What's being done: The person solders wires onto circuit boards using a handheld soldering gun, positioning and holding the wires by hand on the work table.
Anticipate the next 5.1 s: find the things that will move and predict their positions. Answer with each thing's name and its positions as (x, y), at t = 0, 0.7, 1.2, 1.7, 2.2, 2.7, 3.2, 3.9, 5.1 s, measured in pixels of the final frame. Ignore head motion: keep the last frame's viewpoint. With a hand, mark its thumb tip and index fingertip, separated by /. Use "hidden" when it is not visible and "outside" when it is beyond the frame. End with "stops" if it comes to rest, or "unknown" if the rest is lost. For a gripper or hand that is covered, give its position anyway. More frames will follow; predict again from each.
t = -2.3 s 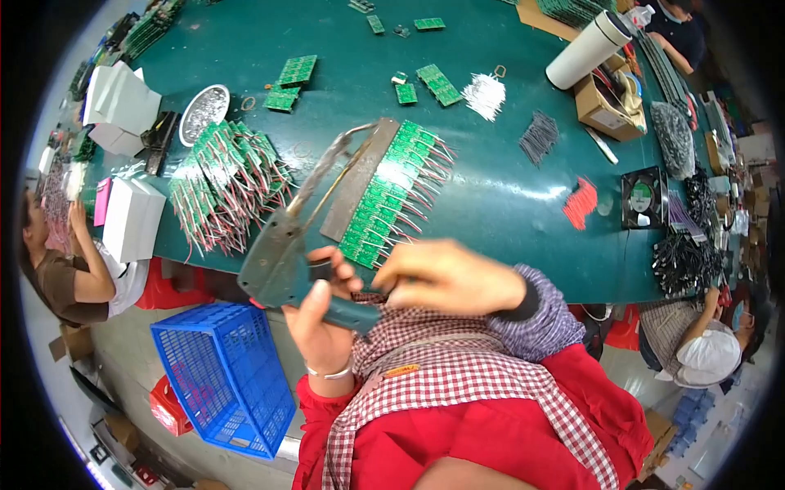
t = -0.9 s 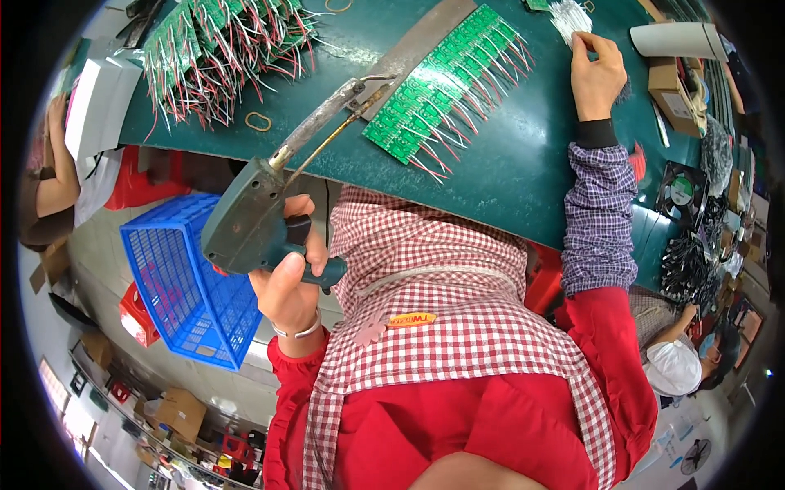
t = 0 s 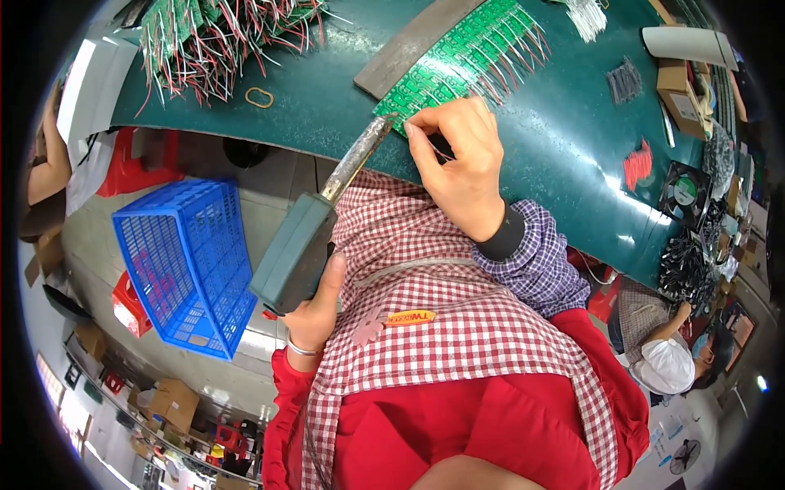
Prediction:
dark green soldering gun: (307, 233) (312, 231) (305, 238) (315, 234) (286, 244) (253, 215) hidden (243, 106) (306, 44)
left hand: (330, 261)/(309, 235) (338, 256)/(318, 233) (331, 261)/(313, 239) (336, 261)/(321, 238) (315, 256)/(302, 234) (278, 227)/(256, 205) (125, 25)/(110, 45) (283, 149)/(258, 102) (353, 89)/(321, 48)
right hand: (414, 131)/(420, 130) (416, 127)/(420, 126) (411, 131)/(419, 128) (415, 125)/(417, 125) (414, 127)/(419, 127) (416, 132)/(421, 129) (414, 143)/(421, 143) (504, 108)/(514, 110) (616, 84)/(617, 76)

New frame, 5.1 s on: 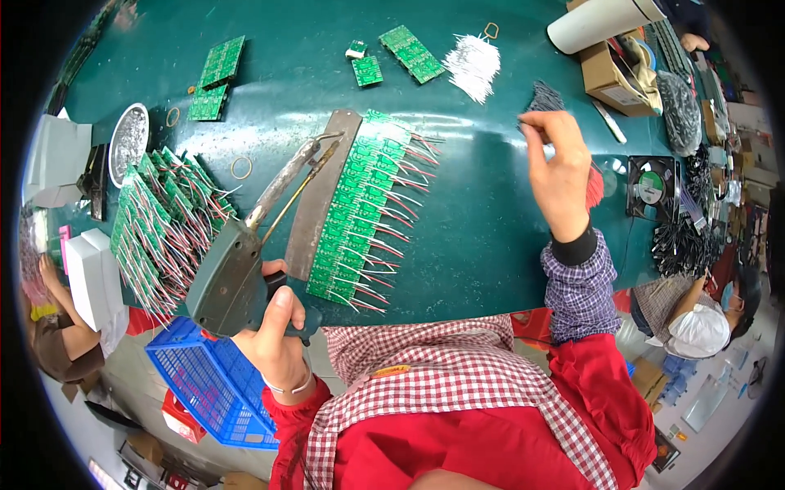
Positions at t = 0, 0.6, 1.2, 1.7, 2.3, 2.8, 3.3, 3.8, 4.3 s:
dark green soldering gun: (233, 263) (286, 227) (302, 219) (307, 217) (304, 219) (297, 224) (304, 223) (310, 221) (298, 226)
small bunch of short black wires: (525, 126) (400, 131) stops
left hand: (280, 289)/(246, 254) (323, 262)/(292, 232) (326, 255)/(309, 237) (329, 254)/(313, 238) (326, 255)/(310, 242) (324, 255)/(306, 243) (326, 256)/(307, 236) (337, 256)/(320, 242) (327, 257)/(304, 235)
right hand: (530, 128)/(527, 120) (411, 142)/(406, 132) stops

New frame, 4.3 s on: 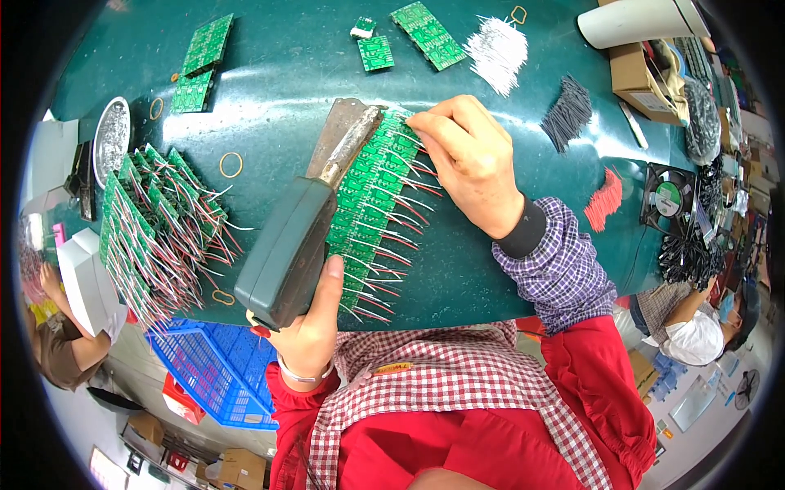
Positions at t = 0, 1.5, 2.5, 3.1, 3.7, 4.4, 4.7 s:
dark green soldering gun: (297, 228) (301, 240) (301, 245) (291, 258) (304, 259) (298, 264) (294, 267)
small bunch of short black wires: (411, 121) (405, 135) (403, 136) (398, 150) stops
left hand: (328, 261)/(303, 238) (334, 278)/(310, 258) (334, 279)/(311, 262) (319, 286)/(292, 263) (333, 290)/(314, 275) (321, 293)/(301, 278) (323, 294)/(298, 273)
right hand: (423, 131)/(421, 123) (419, 148)/(414, 139) (417, 148)/(412, 139) (413, 163)/(411, 156) (410, 164)/(408, 157) unknown

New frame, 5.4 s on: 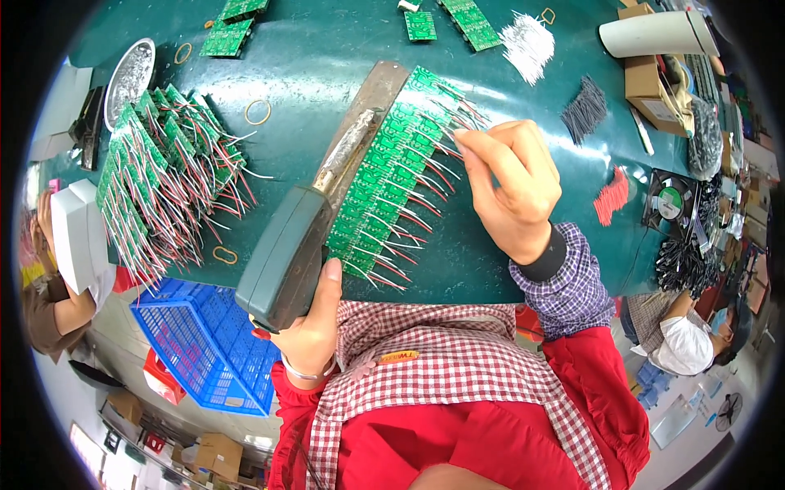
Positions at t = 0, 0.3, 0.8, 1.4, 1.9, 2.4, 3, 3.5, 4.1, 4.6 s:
dark green soldering gun: (294, 234) (303, 238) (316, 238) (317, 240) (309, 241) (295, 244) (307, 253) (314, 253) (319, 253) (307, 257)
small bunch of short black wires: (454, 134) (423, 132) (418, 132) (418, 132) (418, 132) (443, 144) (409, 146) stops
left hand: (325, 267)/(298, 238) (329, 272)/(304, 245) (345, 271)/(327, 257) (336, 272)/(320, 254) (341, 271)/(319, 253) (322, 273)/(300, 248) (339, 285)/(316, 269) (342, 284)/(323, 269) (337, 284)/(318, 262) (327, 285)/(309, 264)
right hand: (465, 147)/(465, 136) (433, 145)/(435, 139) (428, 145)/(429, 139) unknown

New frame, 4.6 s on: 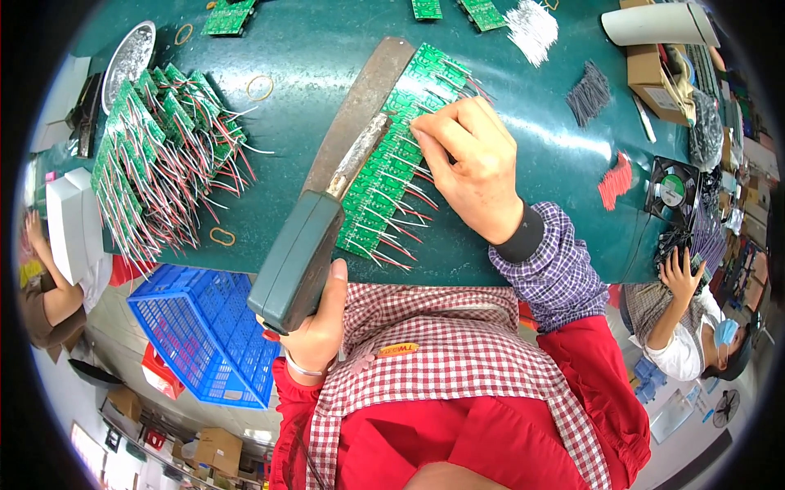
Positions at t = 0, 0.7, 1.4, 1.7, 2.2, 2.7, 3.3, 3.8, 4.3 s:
dark green soldering gun: (307, 238) (263, 229) (275, 244) (289, 251) (303, 249) (305, 248) (295, 255) (292, 265) (301, 264)
small bunch of short black wires: hidden (571, 104) (439, 133) (411, 140) (412, 141) (412, 141) (413, 142) (405, 157) (401, 153)
left hand: (327, 267)/(308, 245) (308, 252)/(285, 225) (324, 270)/(287, 235) (323, 278)/(292, 248) (326, 278)/(309, 254) (326, 278)/(309, 259) (320, 282)/(300, 255) (321, 291)/(297, 267) (333, 291)/(313, 274)
right hand: (422, 132)/(426, 129) (567, 113)/(573, 110) (453, 144)/(458, 138) (423, 153)/(424, 148) (424, 153)/(425, 149) (423, 152)/(424, 147) (425, 153)/(426, 148) (418, 169)/(418, 164) (412, 164)/(413, 160)

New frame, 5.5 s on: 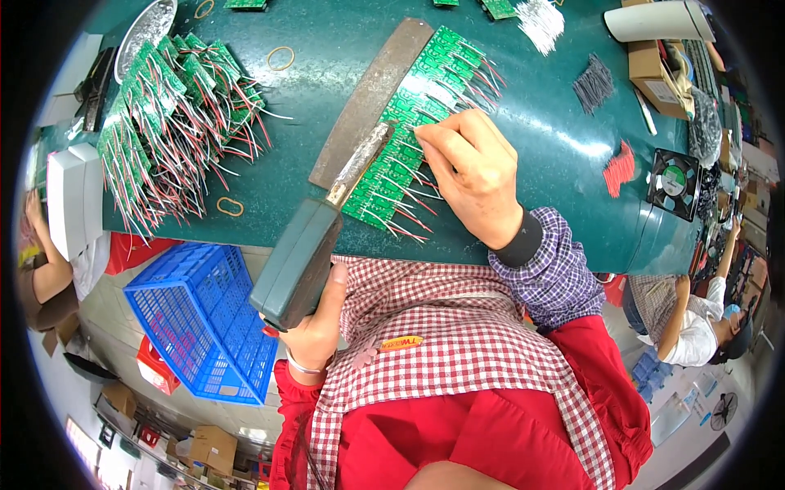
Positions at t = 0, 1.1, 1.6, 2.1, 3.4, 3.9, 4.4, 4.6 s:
dark green soldering gun: (307, 241) (213, 228) (41, 204) (289, 247) hidden (304, 256) (293, 260) (298, 259)
small bunch of short black wires: (416, 130) (419, 131) (417, 134) (417, 134) (408, 145) stops
left hand: (330, 269)/(315, 251) (257, 246)/(219, 222) (83, 195)/(77, 195) (320, 275)/(292, 245) unknown
right hand: (426, 142)/(428, 136) (430, 141)/(429, 135) (426, 143)/(427, 137) (426, 140)/(429, 138) (417, 154)/(422, 150) stops

